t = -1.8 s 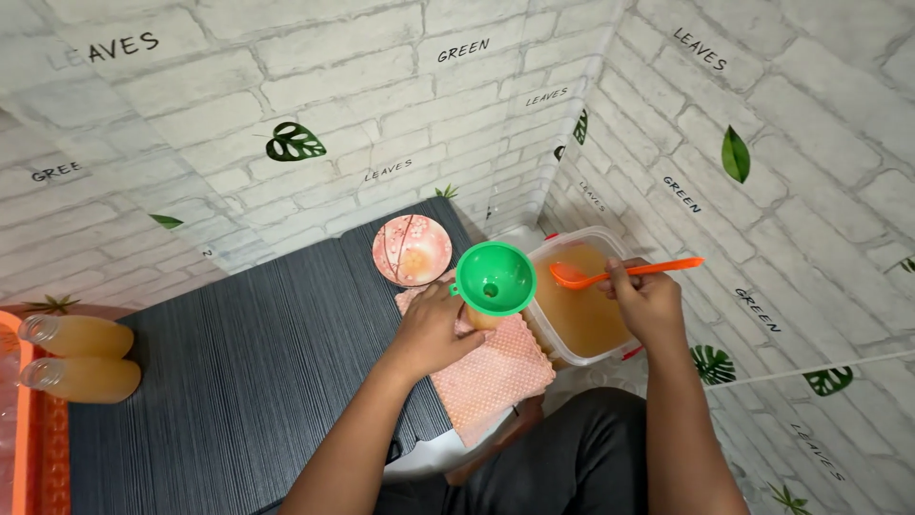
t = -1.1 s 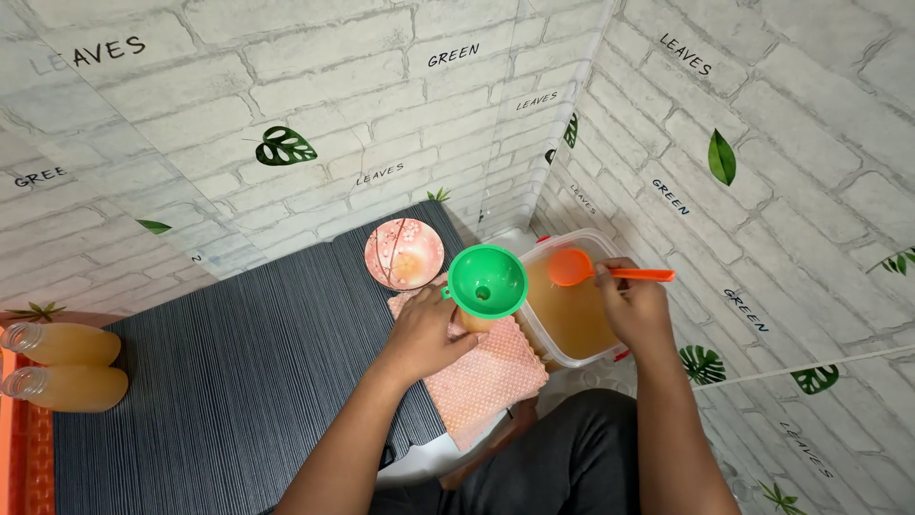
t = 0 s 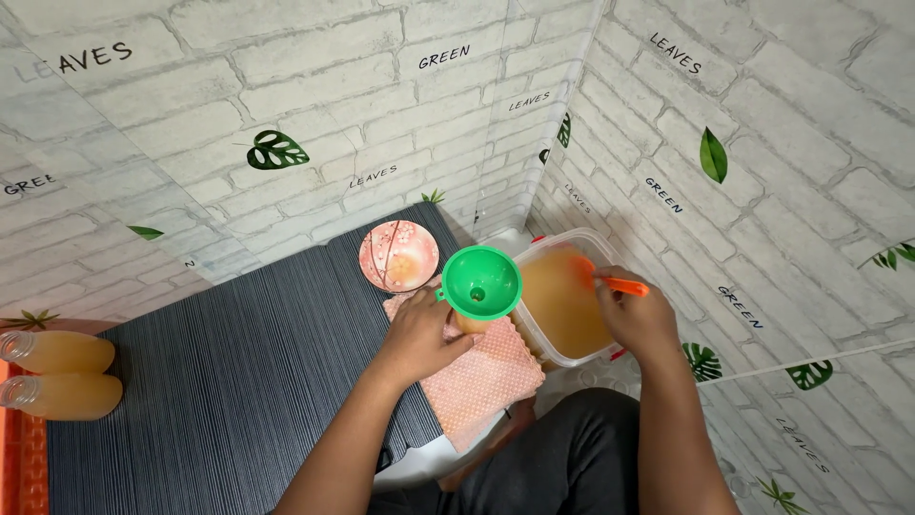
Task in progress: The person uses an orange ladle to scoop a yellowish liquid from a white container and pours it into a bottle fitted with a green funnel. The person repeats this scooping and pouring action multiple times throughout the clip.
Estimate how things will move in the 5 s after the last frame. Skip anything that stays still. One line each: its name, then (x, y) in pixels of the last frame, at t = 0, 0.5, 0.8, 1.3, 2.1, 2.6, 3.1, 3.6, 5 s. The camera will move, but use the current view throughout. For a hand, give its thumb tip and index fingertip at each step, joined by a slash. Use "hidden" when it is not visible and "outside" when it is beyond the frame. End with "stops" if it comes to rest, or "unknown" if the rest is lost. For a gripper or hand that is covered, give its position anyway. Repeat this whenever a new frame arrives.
orange plastic ladle: (602, 280) (577, 289) (591, 282) (593, 280) (578, 288) (589, 283) (624, 283) (564, 312) (604, 273)
right hand: (604, 284)/(595, 277) (570, 289)/(561, 285) (588, 281)/(579, 278) (591, 282)/(588, 275) (569, 286)/(560, 281) (583, 278)/(574, 276) (624, 278)/(613, 272) (560, 314)/(557, 309) (601, 265)/(597, 279)

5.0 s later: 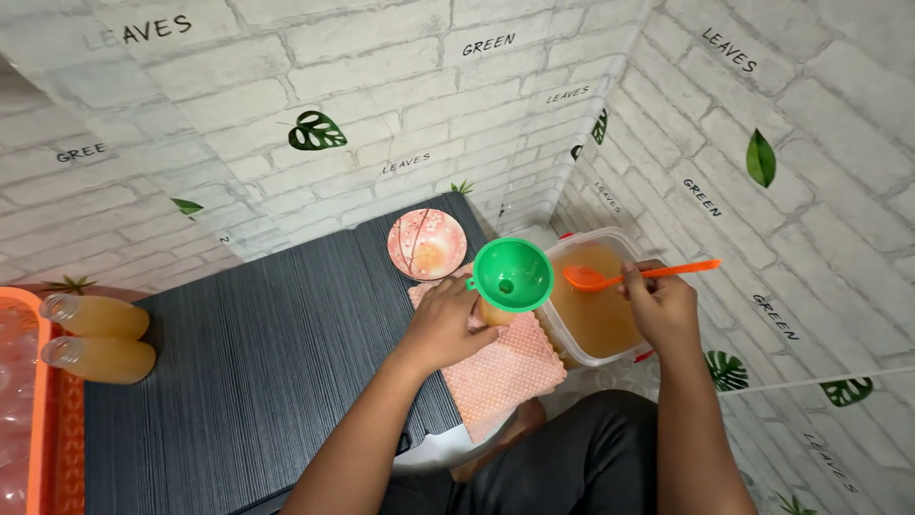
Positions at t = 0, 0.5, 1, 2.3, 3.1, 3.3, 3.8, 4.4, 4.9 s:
orange plastic ladle: (632, 275) (632, 271) (603, 289) (664, 278) (645, 301) (609, 305) (597, 317) (638, 278) (631, 276)
right hand: (629, 266)/(624, 280) (628, 267)/(627, 270) (592, 288)/(584, 284) (668, 269)/(653, 272) (645, 302)/(633, 292) (605, 313)/(603, 301) (603, 335)/(595, 324) (633, 271)/(630, 288) (625, 277)/(623, 273)

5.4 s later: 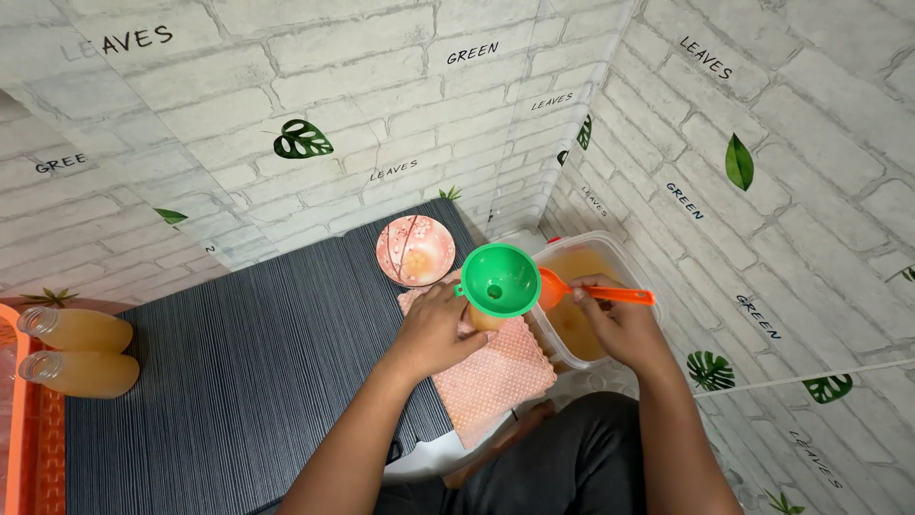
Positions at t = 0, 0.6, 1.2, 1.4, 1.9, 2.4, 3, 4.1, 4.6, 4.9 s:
orange plastic ladle: (586, 292) (606, 284) (618, 282) (618, 282) (615, 280) (615, 279) (649, 285) (582, 305) (622, 279) (601, 283)
left hand: (489, 340)/(479, 298) (488, 340)/(478, 297) (488, 340)/(478, 299) (489, 341)/(478, 298) (488, 340)/(476, 301) (486, 338)/(475, 302) (486, 339)/(476, 301) (486, 338)/(468, 316) (487, 341)/(475, 305) (486, 339)/(477, 303)
right hand: (578, 291)/(569, 284) (600, 281)/(594, 278) (614, 277)/(607, 279) (610, 277)/(602, 279) (605, 275)/(601, 276) (604, 274)/(601, 276) (644, 278)/(641, 276) (586, 318)/(584, 311) (621, 269)/(616, 276) (588, 275)/(587, 285)

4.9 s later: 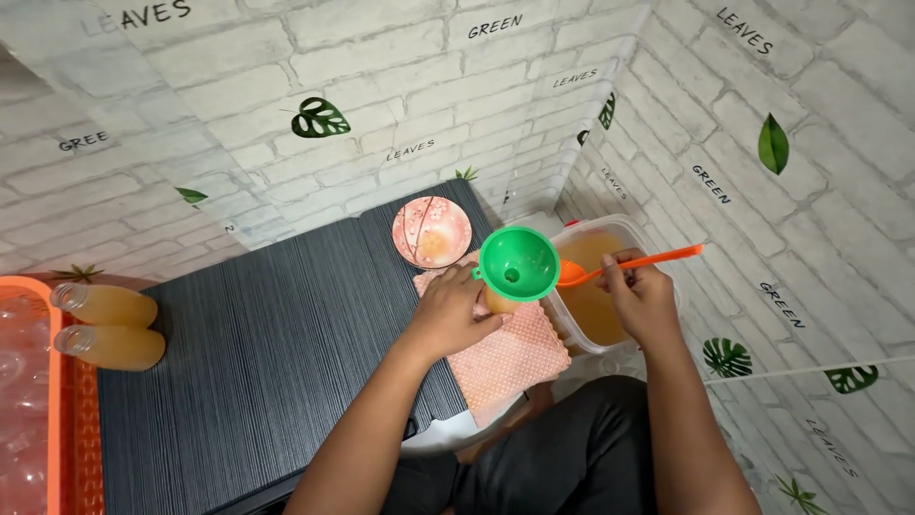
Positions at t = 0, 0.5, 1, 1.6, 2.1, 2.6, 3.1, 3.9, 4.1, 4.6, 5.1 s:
orange plastic ladle: (619, 266) (615, 272) (625, 276) (623, 271) (625, 269) (652, 267) (619, 290) (596, 312) (598, 310) (614, 305) (656, 260)
right hand: (606, 258)/(604, 268) (604, 264)/(604, 274) (615, 269)/(616, 281) (611, 264)/(609, 273) (615, 263)/(612, 269) (651, 260)/(645, 262) (613, 290)/(612, 284) (597, 318)/(590, 316) (598, 319)/(592, 317) (622, 320)/(617, 315) (653, 254)/(649, 255)

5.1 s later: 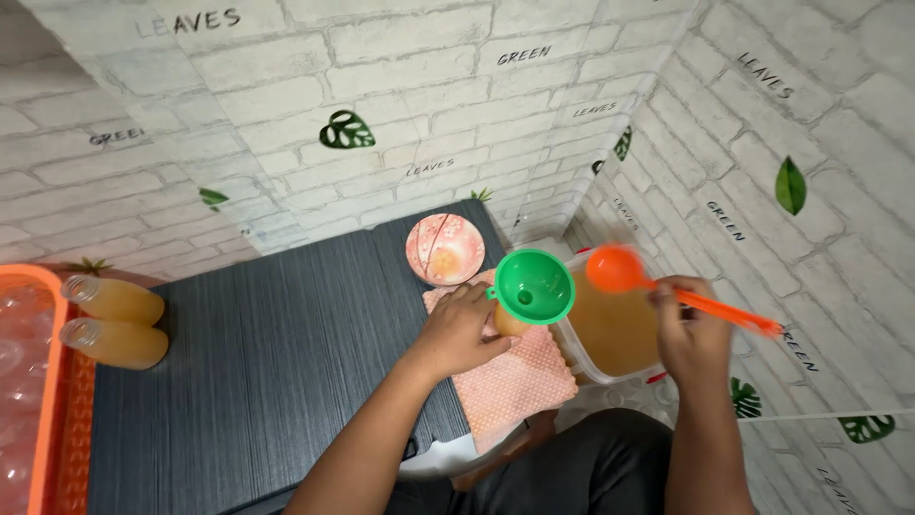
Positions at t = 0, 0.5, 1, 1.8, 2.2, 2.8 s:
orange plastic ladle: (668, 290) (639, 296) (639, 301) stops
right hand: (664, 284)/(661, 286) (631, 287)/(627, 298) (633, 300)/(629, 313) (641, 297)/(636, 309) (639, 292)/(635, 302) (634, 295)/(628, 306)

